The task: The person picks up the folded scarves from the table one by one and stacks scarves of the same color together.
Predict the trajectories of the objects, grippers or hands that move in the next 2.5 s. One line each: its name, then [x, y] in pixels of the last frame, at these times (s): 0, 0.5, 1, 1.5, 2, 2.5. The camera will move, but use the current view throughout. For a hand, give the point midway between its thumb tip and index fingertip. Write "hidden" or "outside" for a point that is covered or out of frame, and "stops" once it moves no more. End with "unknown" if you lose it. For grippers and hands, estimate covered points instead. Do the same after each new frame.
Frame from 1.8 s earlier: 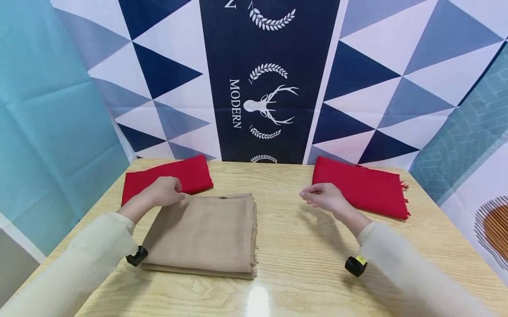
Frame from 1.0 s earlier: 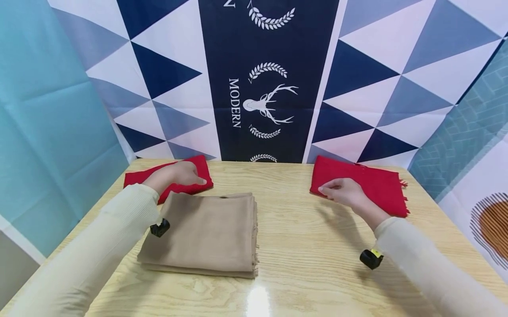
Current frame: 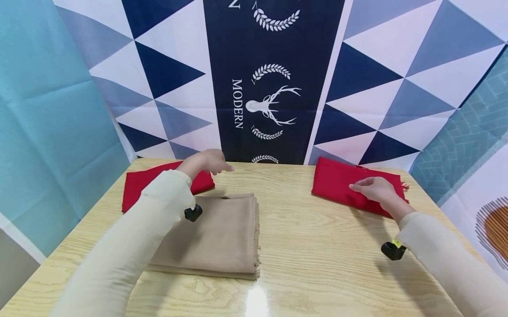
folded red scarf with fringe: [360, 187] [360, 187] [360, 187] [357, 187] [349, 191] [340, 196]
right hand: [363, 186] [366, 186] [365, 185] [360, 189] [352, 193] [343, 198]

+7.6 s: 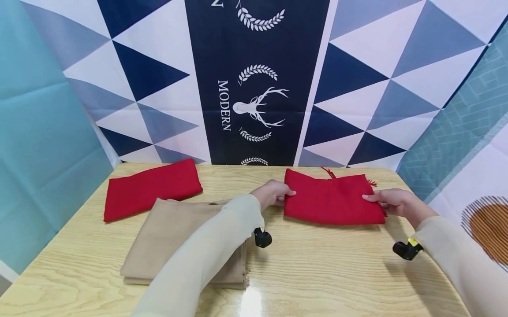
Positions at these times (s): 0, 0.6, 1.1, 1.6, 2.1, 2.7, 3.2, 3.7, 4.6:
folded red scarf with fringe: [331, 199] [331, 198] [327, 195] [325, 193] [323, 190] [320, 188] [317, 187] [316, 189] [314, 193]
left hand: [302, 192] [301, 192] [294, 187] [293, 186] [291, 182] [289, 182] [285, 181] [283, 182] [280, 186]

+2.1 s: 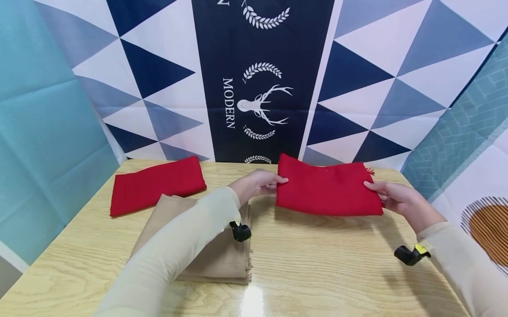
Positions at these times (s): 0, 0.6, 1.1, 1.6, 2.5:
left hand: [295, 180] [292, 180] [288, 179] [286, 180] [283, 184]

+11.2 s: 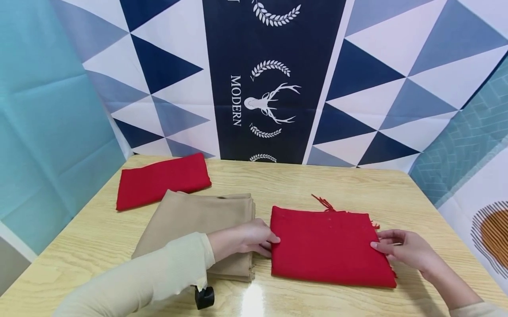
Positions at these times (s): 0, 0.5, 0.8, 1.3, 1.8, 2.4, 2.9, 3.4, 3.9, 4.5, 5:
plain folded red scarf: [164, 180] [164, 180] [164, 180] [164, 180] [164, 180] [164, 180] [164, 180] [164, 180] [178, 179] [192, 177] [203, 176]
left hand: [289, 242] [283, 239] [286, 236] [269, 197] [229, 175] [204, 173] [172, 179] unknown
right hand: [384, 239] [367, 234] [346, 237] [333, 246] stops

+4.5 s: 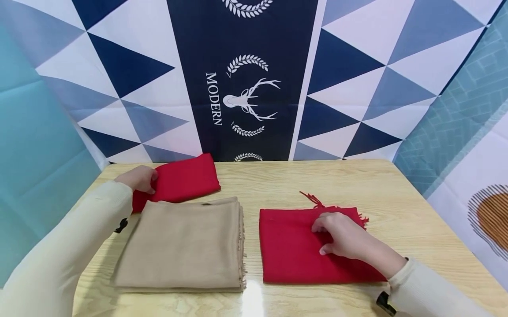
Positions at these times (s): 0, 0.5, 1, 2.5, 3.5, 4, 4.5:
plain folded red scarf: [173, 182] [185, 181] [196, 180] [231, 178] [235, 179] [244, 179] [244, 178]
left hand: [161, 191] [171, 188] [182, 186] [219, 181] [218, 187] [229, 187] [228, 185]

